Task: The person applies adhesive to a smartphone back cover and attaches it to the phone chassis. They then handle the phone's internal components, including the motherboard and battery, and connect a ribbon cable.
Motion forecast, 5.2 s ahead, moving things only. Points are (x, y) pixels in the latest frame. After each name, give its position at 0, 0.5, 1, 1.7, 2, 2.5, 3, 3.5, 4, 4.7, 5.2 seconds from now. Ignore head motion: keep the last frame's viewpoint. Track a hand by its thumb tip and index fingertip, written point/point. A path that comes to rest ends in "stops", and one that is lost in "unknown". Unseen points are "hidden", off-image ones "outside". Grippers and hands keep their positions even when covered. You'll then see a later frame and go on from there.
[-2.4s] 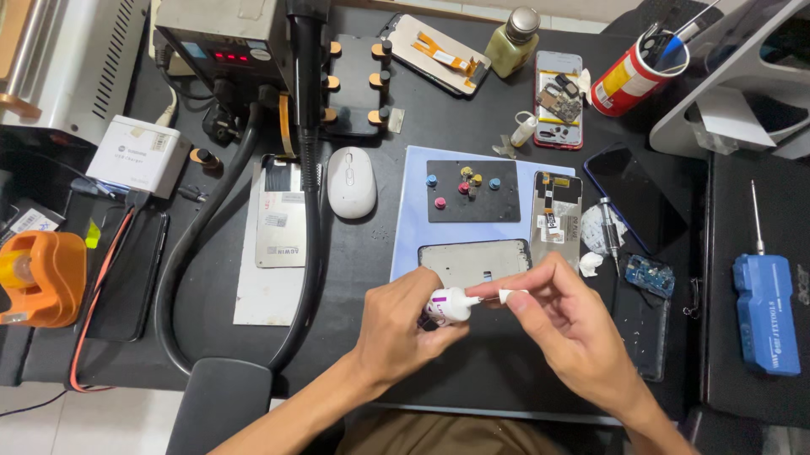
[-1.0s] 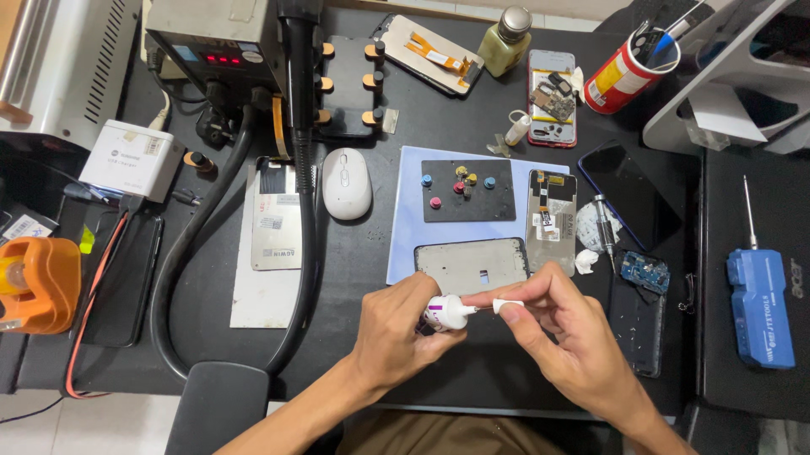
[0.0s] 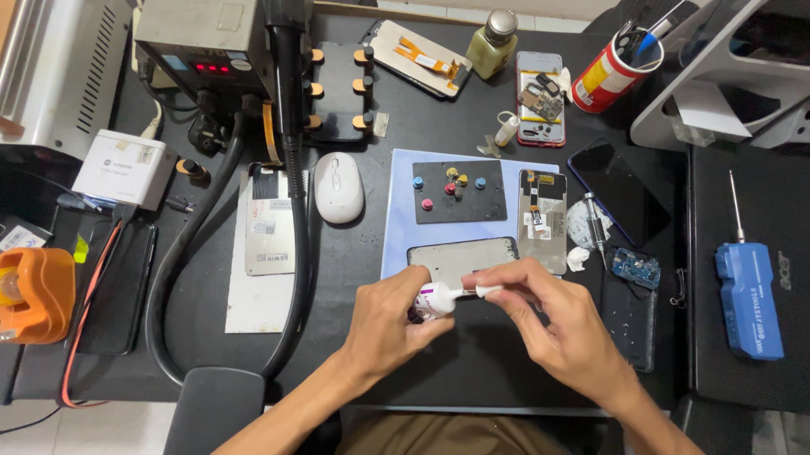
white and purple glue tube: (432, 300) (436, 305) (438, 304) (434, 297) (425, 170) (395, 145) stops
small white glue cap: (487, 291) (467, 299) (461, 297) (446, 221) (439, 190) (429, 140) stops
phone chassis frame: (461, 262) (461, 262) (461, 262) (461, 262) (461, 262) (461, 262) (475, 269) (493, 278) (492, 276) (505, 270) (555, 252)
phone display panel with ribbon cable: (542, 220) (542, 220) (542, 220) (542, 220) (542, 220) (542, 220) (542, 220) (556, 226) (565, 220) (619, 187) (630, 218)
left hand: (447, 316)/(423, 292) (452, 324)/(426, 295) (447, 328)/(427, 296) (443, 318)/(427, 283) (434, 278)/(352, 218) (443, 316)/(424, 223) (423, 307)/(426, 227) (433, 314)/(433, 232) (444, 311)/(425, 227) (464, 304)/(448, 238) (519, 287)/(543, 244)
right hand: (499, 293)/(486, 280) (471, 306)/(476, 300) (464, 291)/(479, 316) (456, 290)/(465, 291) (466, 155)/(467, 156) (436, 129)/(442, 125) (585, 211)/(588, 196) (535, 246)/(574, 216) (554, 237)/(574, 230) (614, 208)/(606, 189) (637, 199)/(613, 196)

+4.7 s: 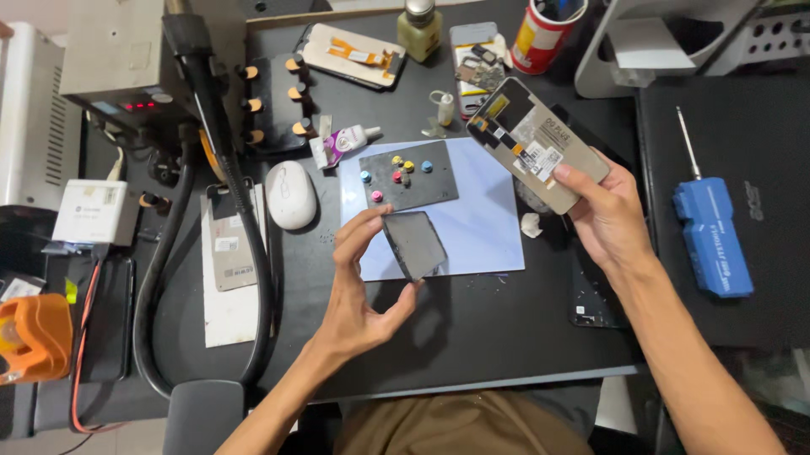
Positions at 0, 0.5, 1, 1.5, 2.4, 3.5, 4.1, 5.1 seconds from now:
phone chassis frame: (415, 245) (474, 221) (463, 220) (394, 206) (387, 211) (386, 220) (391, 222) (409, 242)
phone display panel with ribbon cable: (538, 145) (564, 175) (534, 177) (528, 179) (442, 213) (435, 221) (430, 226) (426, 240)
left hand: (416, 285)/(376, 223) (471, 261)/(479, 215) (460, 265)/(458, 208) (379, 218)/(349, 142) (398, 238)/(364, 150) (398, 240)/(370, 151) (406, 243)/(380, 156) (427, 266)/(412, 177)
right hand: (562, 167)/(555, 149) (592, 154)/(569, 155) (576, 171)/(549, 167) (565, 177)/(505, 167) (456, 283)/(467, 207) (448, 287)/(465, 202) (448, 287)/(465, 204) (437, 290)/(441, 222)

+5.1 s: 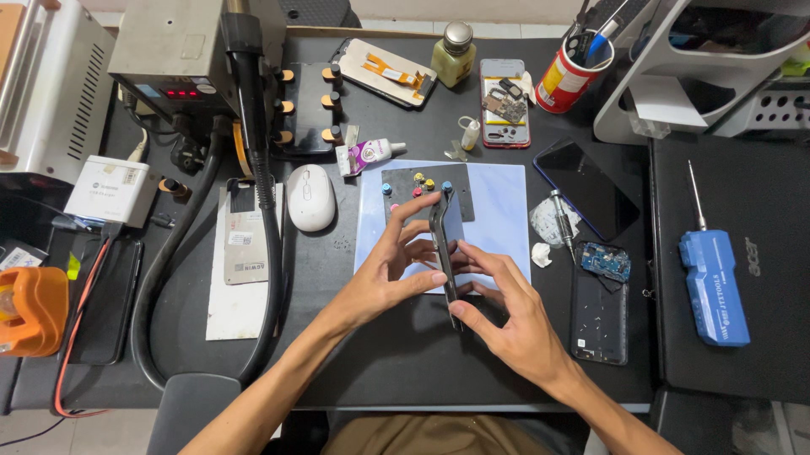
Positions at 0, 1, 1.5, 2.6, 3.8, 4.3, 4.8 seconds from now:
phone display panel with ribbon cable: (449, 259) (524, 226) (495, 261) (474, 306) (476, 301) (481, 303) (506, 279)
left hand: (444, 285)/(436, 198) (437, 293)/(432, 209) (434, 267)/(436, 228) (440, 270)/(439, 255) (431, 263)/(437, 250) (433, 258)/(440, 251) (419, 245)/(422, 248)
right hand: (451, 309)/(459, 243) (557, 248)/(527, 208) (527, 289)/(493, 239) (496, 338)/(464, 281) (500, 322)/(463, 282) (507, 316)/(464, 282) (559, 280)/(493, 264)

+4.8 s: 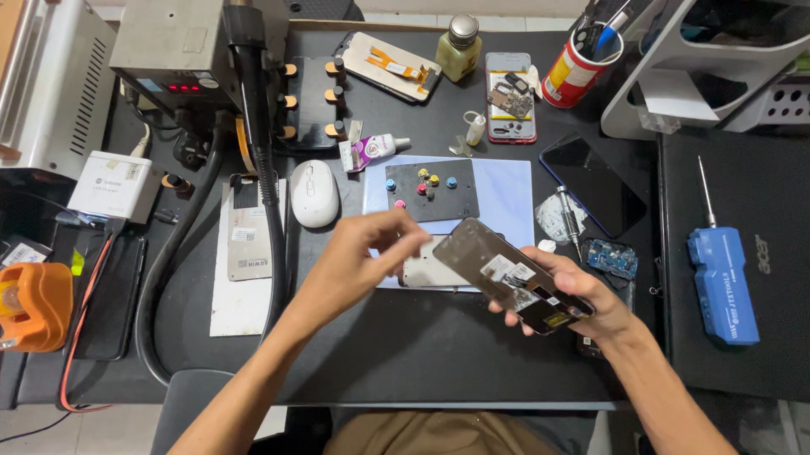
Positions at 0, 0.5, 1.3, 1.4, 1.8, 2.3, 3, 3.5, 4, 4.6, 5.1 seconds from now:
phone chassis frame: (430, 265) (430, 265) (430, 265) (430, 265) (430, 265) (453, 259) (422, 243) (421, 238) (420, 240) (434, 256) (437, 265)
phone display panel with ribbon cable: (511, 277) (502, 292) (496, 294) (503, 287) (545, 225) (557, 213) (555, 217) (467, 240) (462, 248) (442, 260) (443, 265)
left hand: (423, 242)/(426, 245) (448, 284)/(432, 244) (404, 224)/(389, 224) (382, 234)/(365, 232) (338, 264)/(344, 250) (406, 294)/(401, 231) (382, 231)/(398, 168) (397, 229)/(401, 170) (400, 232)/(401, 171) (425, 258)/(429, 198) (434, 268)/(438, 202)
right hand: (565, 278)/(498, 261) (549, 287)/(485, 278) (543, 287)/(482, 281) (551, 276)/(489, 269) (604, 227)/(529, 219) (610, 230)/(537, 209) (558, 266)/(559, 195) (478, 315)/(492, 237) (470, 319)/(482, 239) (457, 324)/(461, 253) (453, 328)/(456, 258)

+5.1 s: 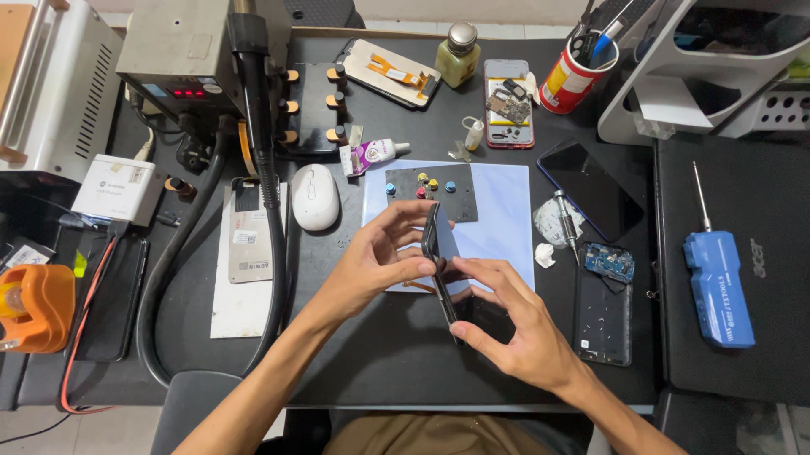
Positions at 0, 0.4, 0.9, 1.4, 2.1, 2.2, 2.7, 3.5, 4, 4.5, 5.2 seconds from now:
phone chassis frame: (438, 267) (439, 270) (442, 271) (440, 273) (442, 293) (441, 288) (433, 287) (419, 287) (414, 292) (424, 311) (417, 302)
phone display panel with ribbon cable: (443, 268) (443, 271) (443, 273) (447, 273) (439, 294) (439, 289) (438, 289) (433, 292) (433, 297) (442, 314) (429, 303)
left hand: (434, 271)/(439, 206) (433, 271)/(439, 207) (430, 273)/(438, 210) (431, 285)/(439, 210) (394, 249)/(451, 216) (397, 243)/(451, 213) (444, 269)/(456, 212) (432, 264)/(446, 243) (430, 271)/(438, 248) (443, 287)/(453, 269) (432, 276)/(434, 258)
right hand: (453, 331)/(456, 261) (453, 335)/(452, 266) (453, 336)/(450, 272) (453, 339)/(451, 276) (480, 304)/(470, 278) (474, 307)/(467, 300) (466, 313)/(472, 310) (446, 353)/(461, 318) (441, 364)/(448, 332) (448, 355)/(447, 350) (444, 346)/(441, 338)

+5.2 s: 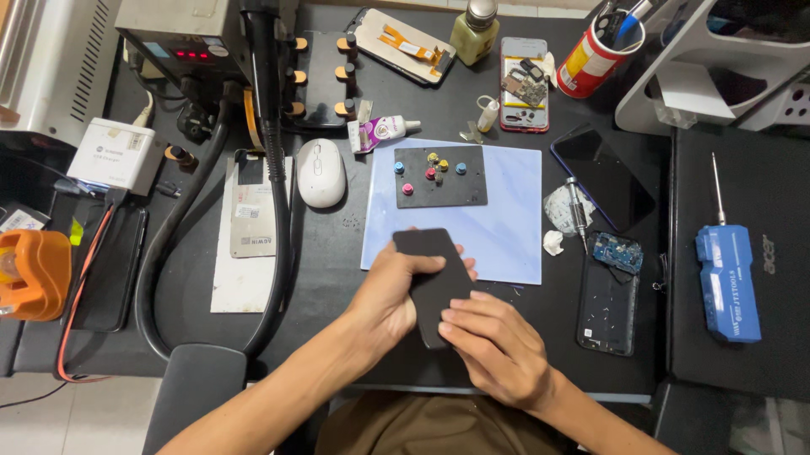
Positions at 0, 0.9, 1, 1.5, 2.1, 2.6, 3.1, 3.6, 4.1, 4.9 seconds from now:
phone chassis frame: (435, 287) (464, 225) (462, 225) (460, 230) (454, 231) (451, 272) (443, 267) (434, 254) stops
phone motherboard: (524, 85) (524, 85) (524, 85) (524, 85) (524, 85) (524, 85) (522, 84) (465, 166) (440, 213) (441, 217)
left hand: (439, 259)/(441, 240) (399, 198)/(409, 203) (414, 204)/(428, 202) (457, 265)/(456, 210) (453, 256)/(444, 206) (449, 259)/(461, 248) (443, 254)/(454, 246) (433, 242)/(444, 232) (437, 247)/(447, 236) (432, 235)/(450, 233)
right hand: (449, 331)/(448, 323) (478, 276)/(471, 251) (475, 276)/(469, 254) (475, 277)/(470, 262) (474, 277)/(465, 261) (538, 123)/(547, 117) (522, 103)/(547, 88) (504, 172)/(503, 162) (471, 215)/(467, 208) (467, 218)/(468, 208)

